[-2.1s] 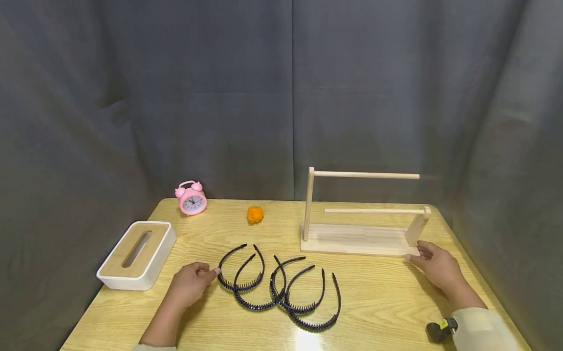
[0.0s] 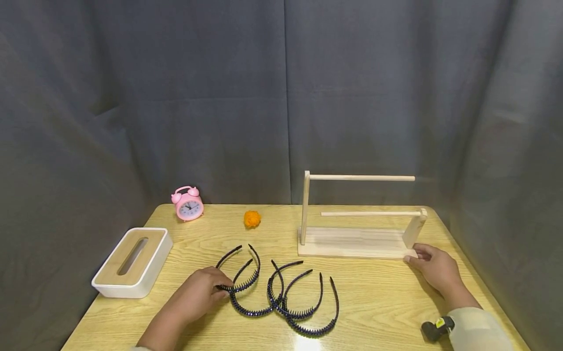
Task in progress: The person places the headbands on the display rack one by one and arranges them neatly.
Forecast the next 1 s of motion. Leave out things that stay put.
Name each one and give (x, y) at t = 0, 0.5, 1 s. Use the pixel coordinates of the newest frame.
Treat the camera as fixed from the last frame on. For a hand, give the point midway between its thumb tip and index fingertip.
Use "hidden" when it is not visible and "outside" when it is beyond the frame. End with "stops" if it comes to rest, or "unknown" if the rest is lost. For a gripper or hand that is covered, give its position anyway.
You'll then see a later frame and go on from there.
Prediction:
black toothed headband: (238, 272) (246, 247) (283, 217)
left hand: (236, 282) (247, 260) (280, 228)

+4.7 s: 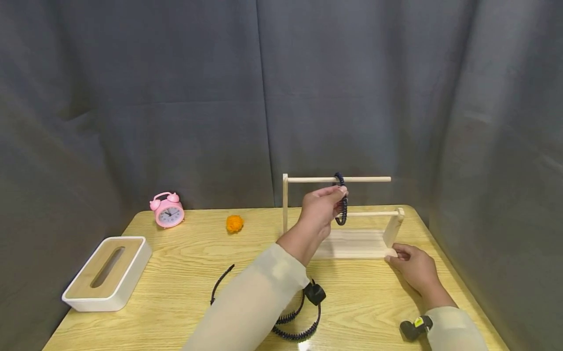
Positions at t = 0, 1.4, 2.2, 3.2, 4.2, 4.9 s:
black toothed headband: (341, 199) (341, 194) (365, 195) (378, 195) stops
left hand: (343, 188) (344, 208) (368, 203) (379, 213) (378, 211) (364, 213)

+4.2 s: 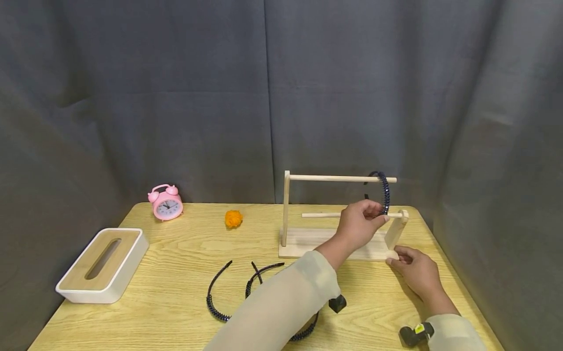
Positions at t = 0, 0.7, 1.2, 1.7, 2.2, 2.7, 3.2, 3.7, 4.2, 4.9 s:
black toothed headband: (262, 277) (262, 277) (262, 277) (262, 277) (262, 277) (262, 277) (278, 295) (272, 278) (292, 245) (341, 181)
left hand: (382, 212) (367, 213) (291, 266) (252, 297) (264, 307) (262, 306) (263, 305) (267, 296) (289, 261) (338, 184)

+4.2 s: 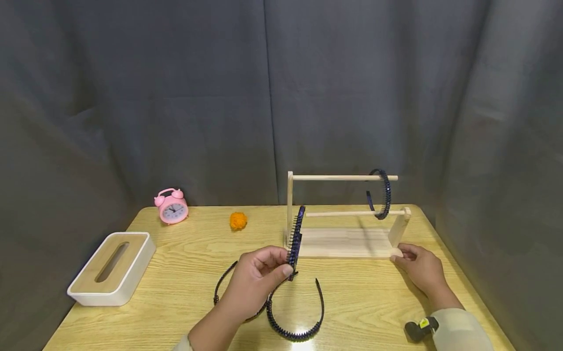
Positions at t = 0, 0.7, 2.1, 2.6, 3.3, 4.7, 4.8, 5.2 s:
black toothed headband: (296, 243) (343, 179) (364, 199) (362, 196) (361, 193) (350, 194) stops
left hand: (294, 259) (340, 183) (365, 196) (362, 199) (361, 194) (355, 198) (357, 199) (358, 207)

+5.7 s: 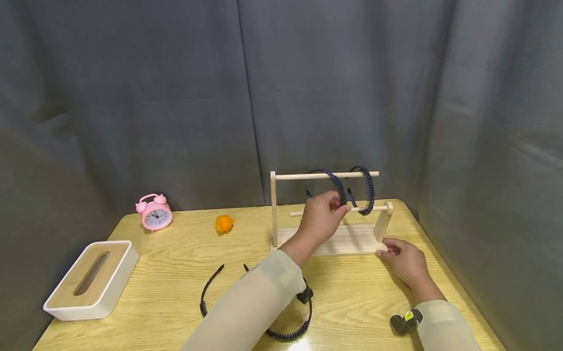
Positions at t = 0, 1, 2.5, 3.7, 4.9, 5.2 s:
black toothed headband: (329, 191) (336, 190) stops
left hand: (344, 205) (344, 183) (349, 197) (347, 198) (315, 218) (292, 260)

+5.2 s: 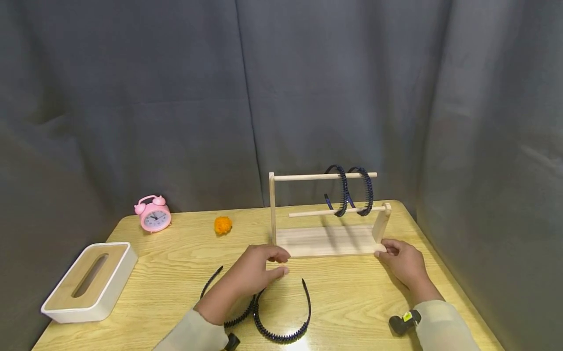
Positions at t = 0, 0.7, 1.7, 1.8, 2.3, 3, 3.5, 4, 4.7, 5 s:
black toothed headband: (282, 315) (282, 315) (298, 295) (302, 283) (304, 211) (311, 175) (318, 174) (319, 186) (320, 192) (321, 195)
left hand: (291, 260) (273, 326) (290, 306) (292, 295) (303, 228) (311, 179) (317, 168) (321, 173) (323, 180) (323, 188)

